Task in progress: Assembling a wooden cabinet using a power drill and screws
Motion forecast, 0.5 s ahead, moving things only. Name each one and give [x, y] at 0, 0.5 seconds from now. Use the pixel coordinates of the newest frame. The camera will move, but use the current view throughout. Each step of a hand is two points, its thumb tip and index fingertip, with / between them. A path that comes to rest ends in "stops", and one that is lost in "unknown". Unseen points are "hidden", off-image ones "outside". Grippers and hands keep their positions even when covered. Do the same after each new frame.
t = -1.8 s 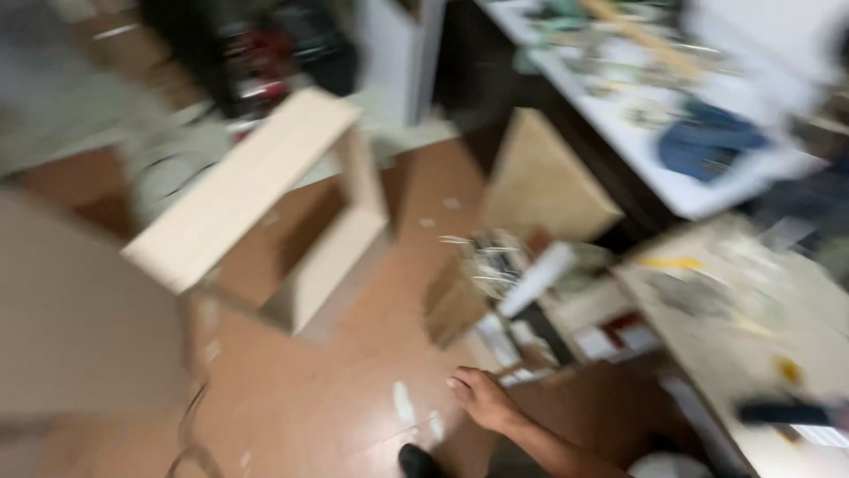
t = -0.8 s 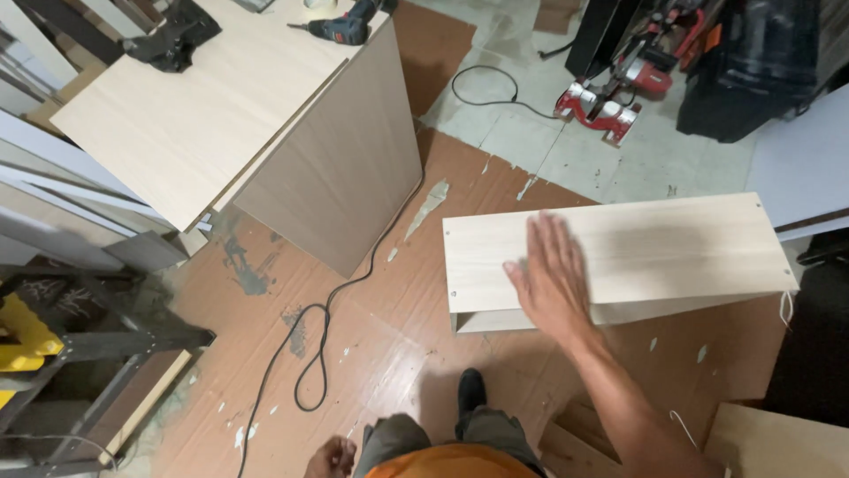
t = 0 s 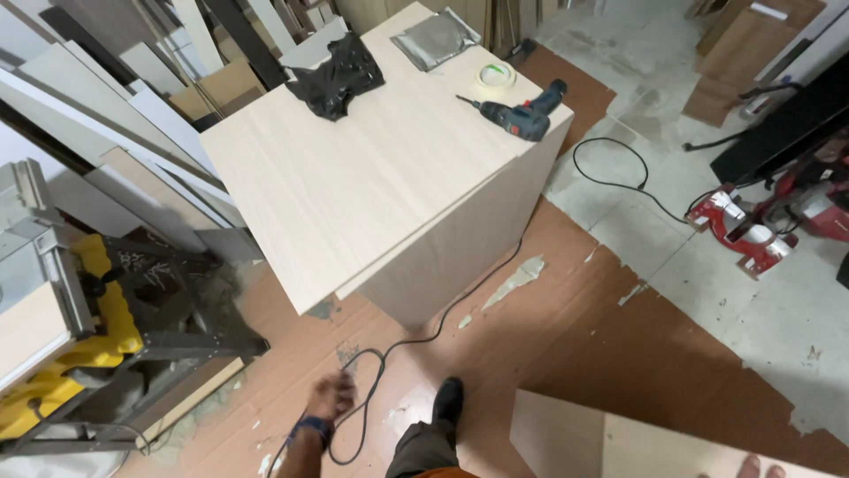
left hand: [338, 375]/[344, 370] [283, 256]/[290, 278]

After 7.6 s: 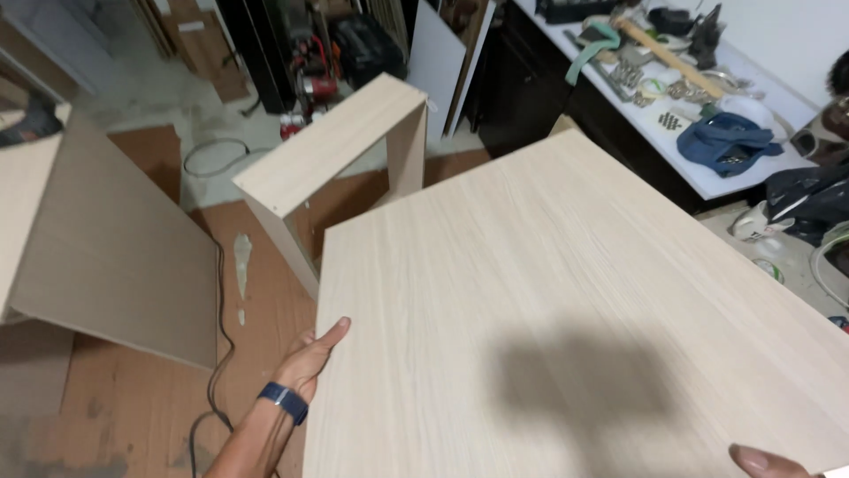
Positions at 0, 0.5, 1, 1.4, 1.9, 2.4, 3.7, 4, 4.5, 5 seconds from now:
large light wood panel: [557, 332] [508, 292] [447, 242] [421, 227] [404, 212] [402, 201] [403, 215] [400, 206] stops
left hand: [348, 320]/[348, 335] [370, 343]/[371, 352] [375, 308]/[371, 331] [368, 305]/[370, 314] [358, 295]/[362, 297] [356, 268]/[360, 269] [360, 286]/[365, 288] [350, 284]/[355, 287] [344, 261]/[351, 265] [338, 263]/[346, 281]

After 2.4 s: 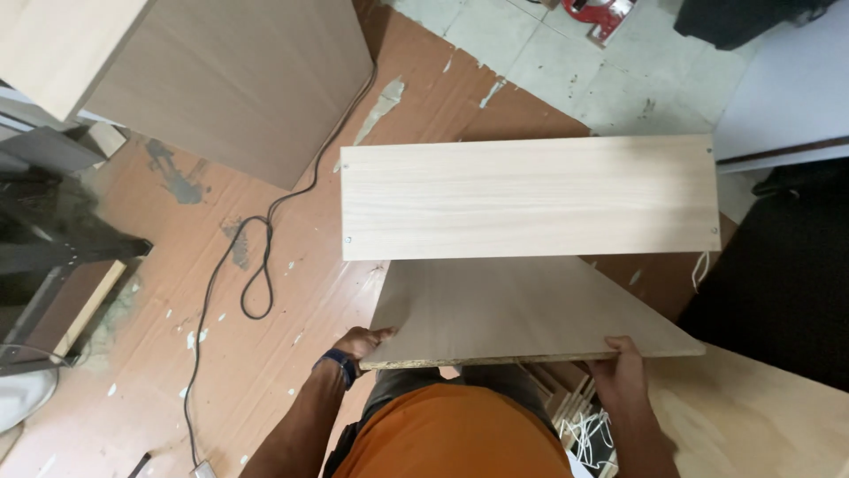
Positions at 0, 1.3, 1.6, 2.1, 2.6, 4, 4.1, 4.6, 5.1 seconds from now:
large light wood panel: [511, 312] [500, 314] [506, 309] [512, 308] [514, 295] [521, 271] [525, 269] [519, 269] [509, 264]
left hand: [385, 339]/[395, 331] [387, 333]/[395, 329] [378, 327]/[387, 323] [383, 320]/[393, 316] [388, 295]/[385, 308] [343, 258]/[358, 241] [339, 266]/[354, 242] [351, 266]/[358, 238] [337, 266]/[349, 247]
right hand: [607, 339]/[606, 329] [597, 331]/[607, 328] [602, 336]/[607, 328] [599, 328]/[610, 316] [602, 304]/[611, 302] [610, 263]/[595, 239] [623, 259]/[604, 245] [654, 256]/[676, 228] [646, 255]/[661, 228]

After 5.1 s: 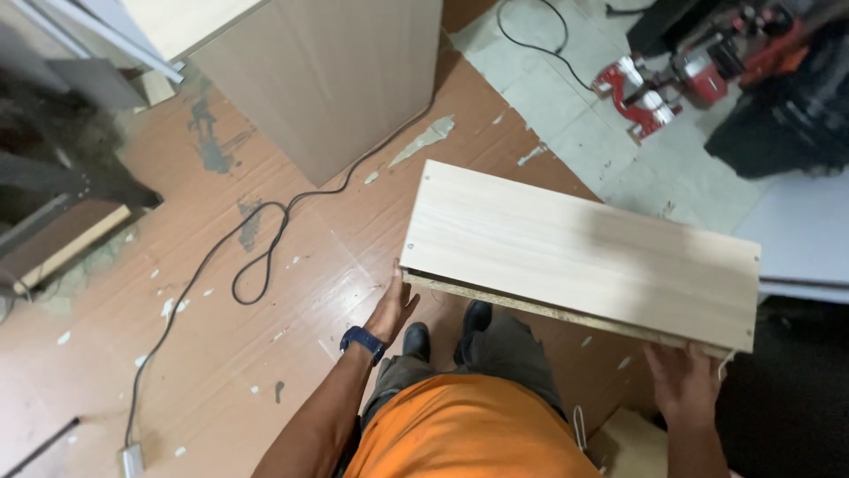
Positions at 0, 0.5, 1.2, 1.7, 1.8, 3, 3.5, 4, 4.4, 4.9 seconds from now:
large light wood panel: [557, 312] [554, 341] [518, 354] [525, 375] [524, 380] [539, 356] [533, 334] [538, 331] [554, 332] [620, 339]
left hand: [393, 268]/[398, 254] [406, 325]/[414, 305] [385, 324]/[386, 318] [405, 349]/[398, 368] [397, 356]/[390, 374] [424, 328]/[402, 344] [400, 296]/[400, 304] [412, 318]/[401, 299] [442, 296]/[450, 282] [584, 359]/[650, 316]
right hand: [690, 339]/[706, 316] [676, 401]/[697, 376] [666, 409]/[667, 406] [671, 455]/[673, 445] [663, 473]/[675, 457] [671, 406]/[669, 399] [686, 368]/[682, 379] [710, 349]/[721, 352] [725, 359]/[730, 368] [729, 362]/[728, 358]

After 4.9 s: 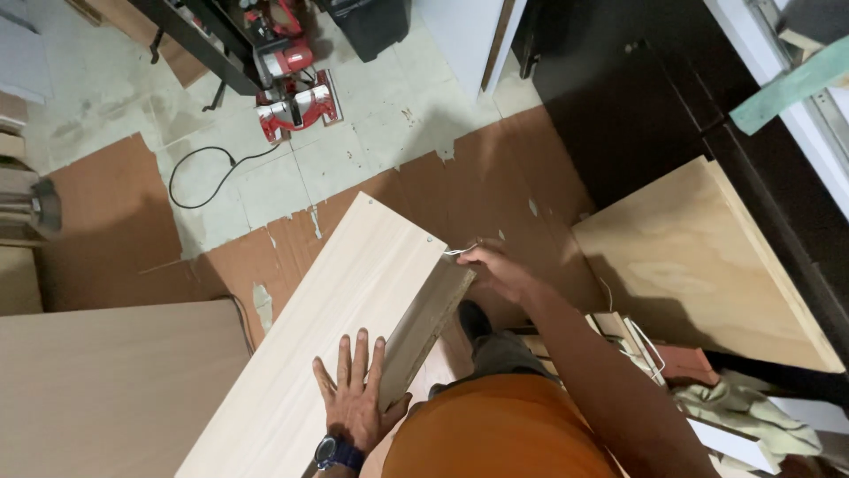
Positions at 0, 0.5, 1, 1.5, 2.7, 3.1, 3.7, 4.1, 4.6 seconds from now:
large light wood panel: [422, 332] [415, 322] [421, 323] [424, 307] [405, 336] [405, 336] [405, 336] [405, 336] [413, 329]
left hand: [412, 396]/[379, 340] [388, 379]/[379, 341] stops
right hand: [463, 257]/[465, 249] [459, 245]/[463, 245] [453, 263]/[455, 252] [460, 270]/[460, 249] [457, 390]/[452, 383] [435, 354]/[432, 342] [402, 363]/[388, 347] [380, 404]/[337, 375] [284, 406]/[266, 377]

